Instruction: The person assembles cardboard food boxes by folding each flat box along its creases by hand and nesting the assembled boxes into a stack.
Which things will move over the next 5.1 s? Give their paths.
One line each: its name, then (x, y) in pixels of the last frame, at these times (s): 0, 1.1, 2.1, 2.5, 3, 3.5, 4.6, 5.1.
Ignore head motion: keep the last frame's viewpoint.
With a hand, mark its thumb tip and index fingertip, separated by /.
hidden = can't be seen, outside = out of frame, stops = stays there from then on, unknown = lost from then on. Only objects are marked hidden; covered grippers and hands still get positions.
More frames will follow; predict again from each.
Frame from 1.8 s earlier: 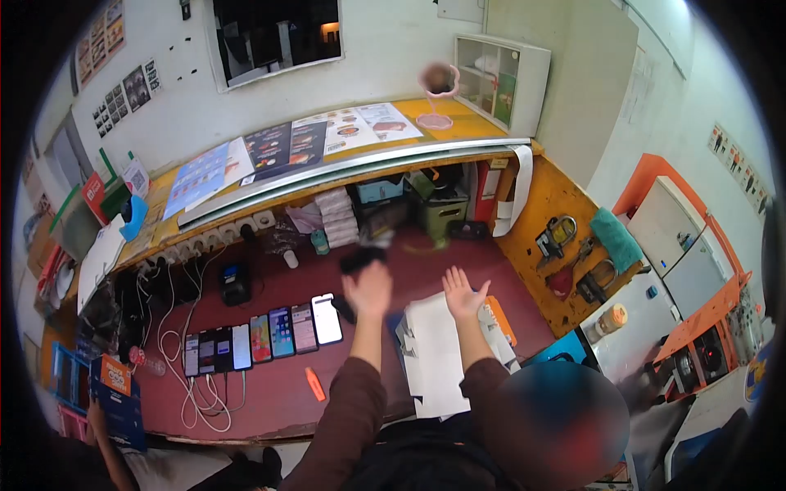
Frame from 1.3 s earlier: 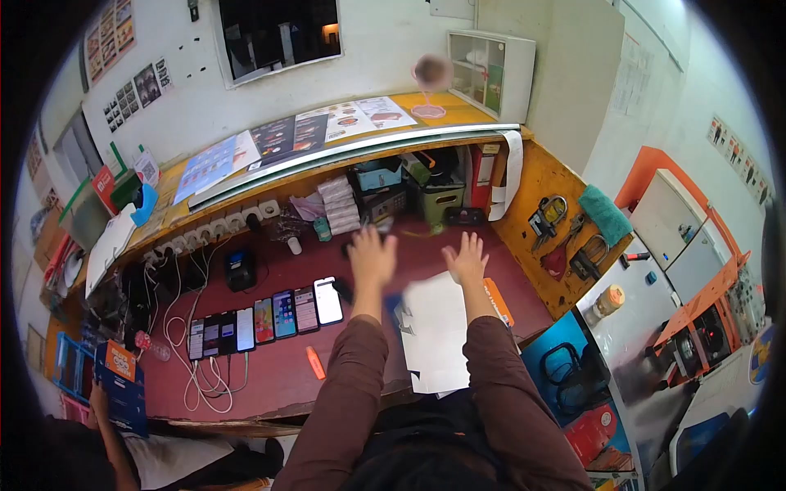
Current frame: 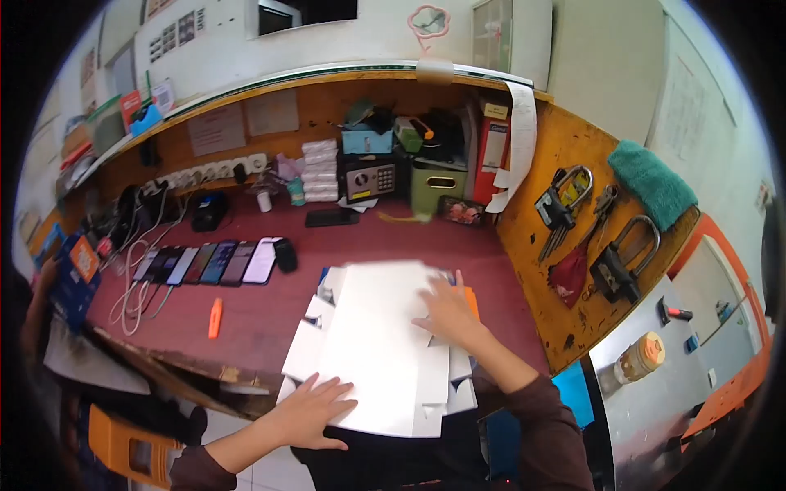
stack of flat cardboard box blanks: (378, 347) (385, 332) (394, 232) (389, 315) (390, 316) (390, 325) (388, 329) (391, 295)
left hand: (344, 445)/(353, 401) (336, 397)/(345, 376) (313, 240)/(309, 230) (365, 368)/(343, 362) (371, 344)/(360, 329) (371, 380)/(355, 368) (340, 325)/(310, 315) (326, 287)/(317, 295)
right hand: (412, 325)/(423, 293) (438, 394)/(433, 380) (468, 242)/(487, 230) (431, 383)/(444, 368) (378, 345)/(377, 312) (462, 333)/(442, 323) (442, 321)/(460, 329) (448, 334)/(456, 306)

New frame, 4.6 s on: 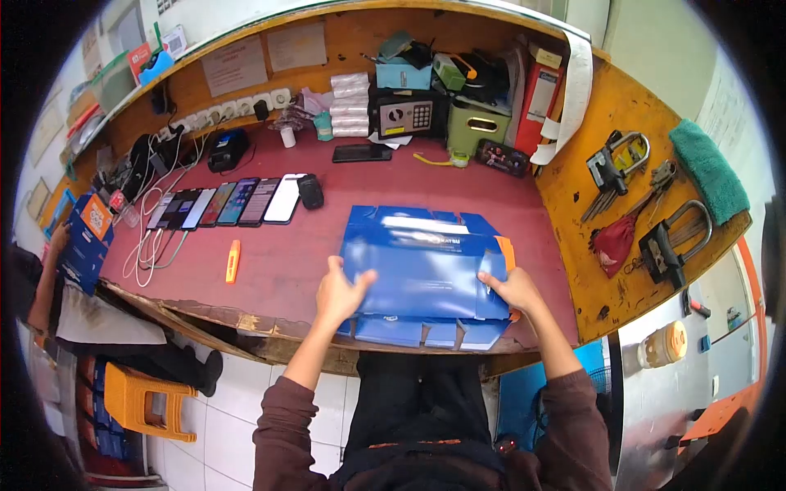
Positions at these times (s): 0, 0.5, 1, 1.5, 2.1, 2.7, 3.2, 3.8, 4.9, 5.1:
stack of flat cardboard box blanks: (420, 276) (432, 238) (448, 194) (443, 204) (436, 238) (441, 227) (479, 275) (509, 263) (550, 284) (550, 284)
blue and orange cardboard food box: hidden hidden hidden hidden hidden hidden hidden (491, 255) (483, 222) (442, 188)
left hand: (371, 270)/(337, 258) (359, 228)/(347, 236) (362, 253)/(367, 201) (393, 220)/(374, 213) (419, 246)/(414, 211) (434, 252)/(415, 223) (326, 262)/(348, 269) (479, 328)/(485, 281) (453, 242)/(439, 248) (420, 226)/(423, 207)
right hand: (481, 273)/(497, 283) (492, 291)/(502, 260) (514, 253)/(511, 268) (504, 243)/(518, 240) (481, 245)/(498, 227) (488, 232)/(510, 222) (468, 333)/(450, 316) (562, 276)/(582, 257) (506, 340)/(504, 335) (465, 317)/(448, 313)

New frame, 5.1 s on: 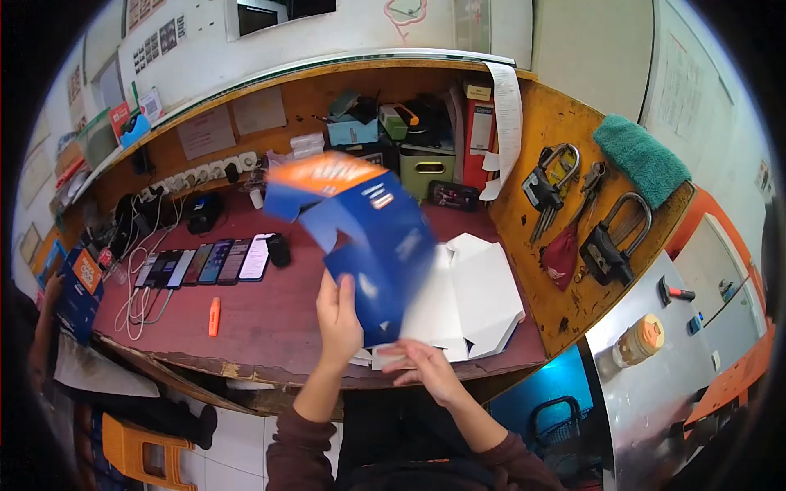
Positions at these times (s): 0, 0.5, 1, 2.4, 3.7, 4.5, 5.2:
blue and orange cardboard food box: (362, 239) (398, 291) (418, 282) (405, 285) (416, 295) (264, 292) (264, 292)
blue and orange cardboard food box: hidden hidden hidden hidden hidden (417, 298) (381, 234)
left hand: (346, 273)/(349, 257) (400, 325)/(386, 301) (341, 330)/(346, 300) (363, 318)/(343, 286) (336, 325)/(324, 316) (310, 337)/(270, 323) (338, 279)/(349, 290)
right hand: (407, 348)/(393, 346) (453, 322)/(463, 329) (429, 353)/(455, 321) (451, 305)/(455, 278) (363, 302)/(360, 278) (488, 306)/(518, 272) (388, 361)/(379, 366)

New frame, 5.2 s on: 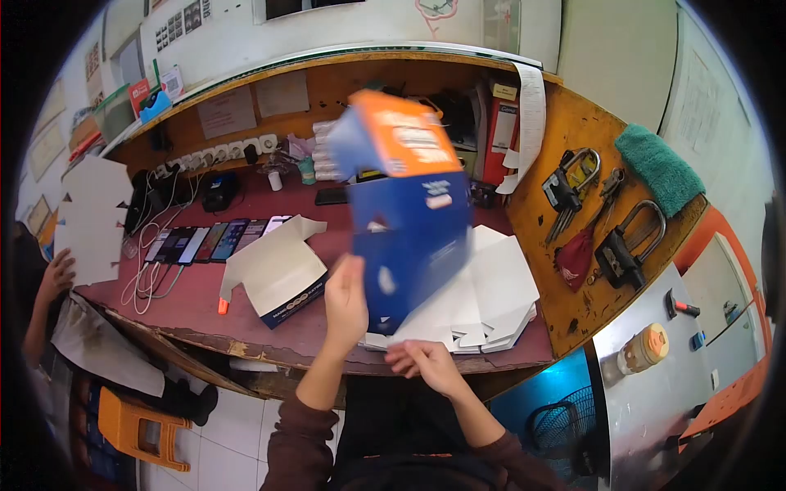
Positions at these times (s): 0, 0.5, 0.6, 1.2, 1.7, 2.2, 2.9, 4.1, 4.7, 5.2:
stack of flat cardboard box blanks: (473, 304) (473, 304) (473, 304) (473, 304) (473, 304) (473, 304) (473, 304) (452, 312) (431, 343) (430, 403)
blue and orange cardboard food box: (405, 221) (408, 297) (408, 289) (435, 232) (489, 278) (504, 278) (451, 220) (417, 283) (421, 310) (428, 368)
flat blue and orange box blank: (93, 221) (93, 221) (93, 221) (93, 221) (210, 301) (160, 290) (327, 97) (211, 144) (240, 141) (424, 237)
left hand: (362, 261)/(371, 273) (411, 320)/(404, 301) (422, 330)/(409, 305) (296, 302)/(336, 286) (202, 349)/(192, 360) (152, 346)/(152, 341) (200, 165)/(210, 154) (109, 217)/(116, 202) (160, 186)/(163, 175) (335, 239)/(342, 221)
right hand: (403, 347)/(393, 352) (469, 324)/(484, 315) (461, 328)/(473, 320) (461, 342)/(489, 316) (517, 328)/(521, 313) (517, 331)/(540, 305) (447, 260)/(435, 238) (517, 300)/(511, 288) (566, 341)/(552, 322) (598, 402)/(584, 378)

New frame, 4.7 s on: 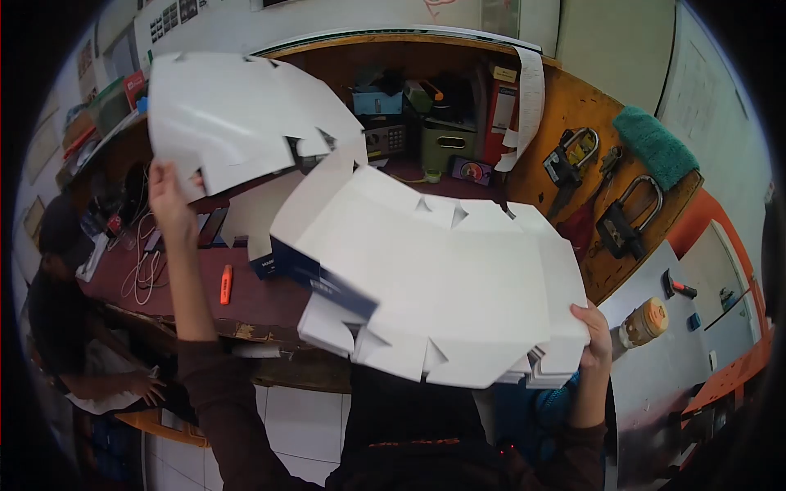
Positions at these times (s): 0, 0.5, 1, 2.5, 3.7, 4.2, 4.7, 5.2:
stack of flat cardboard box blanks: (442, 313) (445, 374) (441, 392) (456, 275) (510, 246) stops
blue and orange cardboard food box: (260, 227) (260, 227) (260, 227) (289, 239) (302, 255) stops
blue and orange cardboard food box: (430, 282) (440, 339) (431, 360) (441, 247) (426, 239) (424, 274) (413, 233) (468, 230)
flat blue and orange box blank: (246, 120) (438, 208) (445, 236) hidden hidden hidden hidden hidden
left hand: (168, 162)/(171, 151) (348, 210)/(354, 192) (381, 250)/(388, 220) (289, 280)/(293, 270) (355, 232)/(369, 224) (304, 223)/(350, 223) (358, 248)/(363, 227) (410, 272)/(407, 260)
right hand: (574, 307)/(559, 290) (608, 364)/(593, 342) (595, 380)/(581, 357) (529, 263)/(529, 248) (501, 267)/(489, 258) (503, 275)/(497, 266) (438, 319)/(416, 314) (493, 295)/(509, 266)

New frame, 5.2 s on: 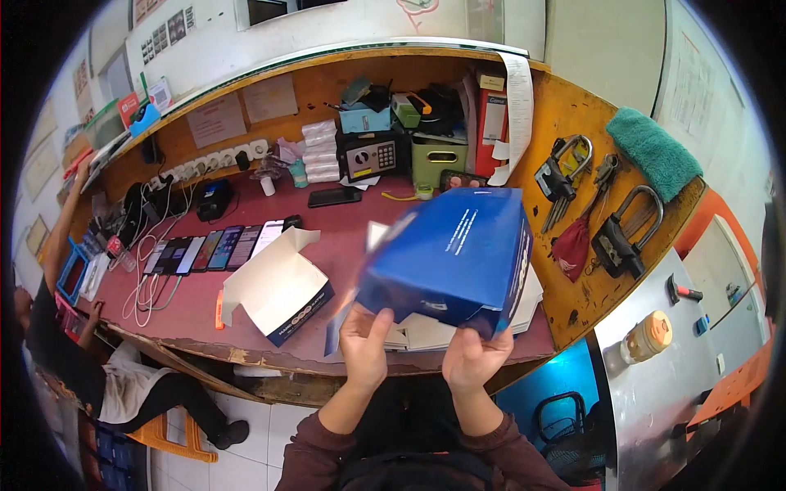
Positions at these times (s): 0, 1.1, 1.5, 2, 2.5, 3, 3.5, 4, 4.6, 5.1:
blue and orange cardboard food box: (280, 290) (280, 290) (280, 290) (280, 290) (280, 290) (280, 290) (233, 290) (218, 300) (244, 299) (248, 287)
blue and orange cardboard food box: (442, 264) (414, 273) (481, 266) (441, 264) (419, 282) (419, 297) (331, 267) (256, 239) (256, 264) (262, 265)
left hand: (384, 309)/(380, 295) (335, 340)/(372, 375) (404, 297)/(407, 287) (404, 316)/(395, 297) (365, 307)/(384, 291) (384, 322)/(383, 339) (300, 328)/(299, 306) (250, 327)/(257, 320) (267, 334)/(267, 328) (267, 335)/(267, 330)
right hand: (468, 334)/(487, 301) (457, 330)/(461, 307) (431, 310)/(447, 288) (467, 313)/(476, 304) (438, 309)/(453, 288) (409, 307)/(421, 277) (324, 346)/(331, 341) (250, 299)/(267, 293) (256, 315)/(271, 306) (271, 322)/(278, 320)

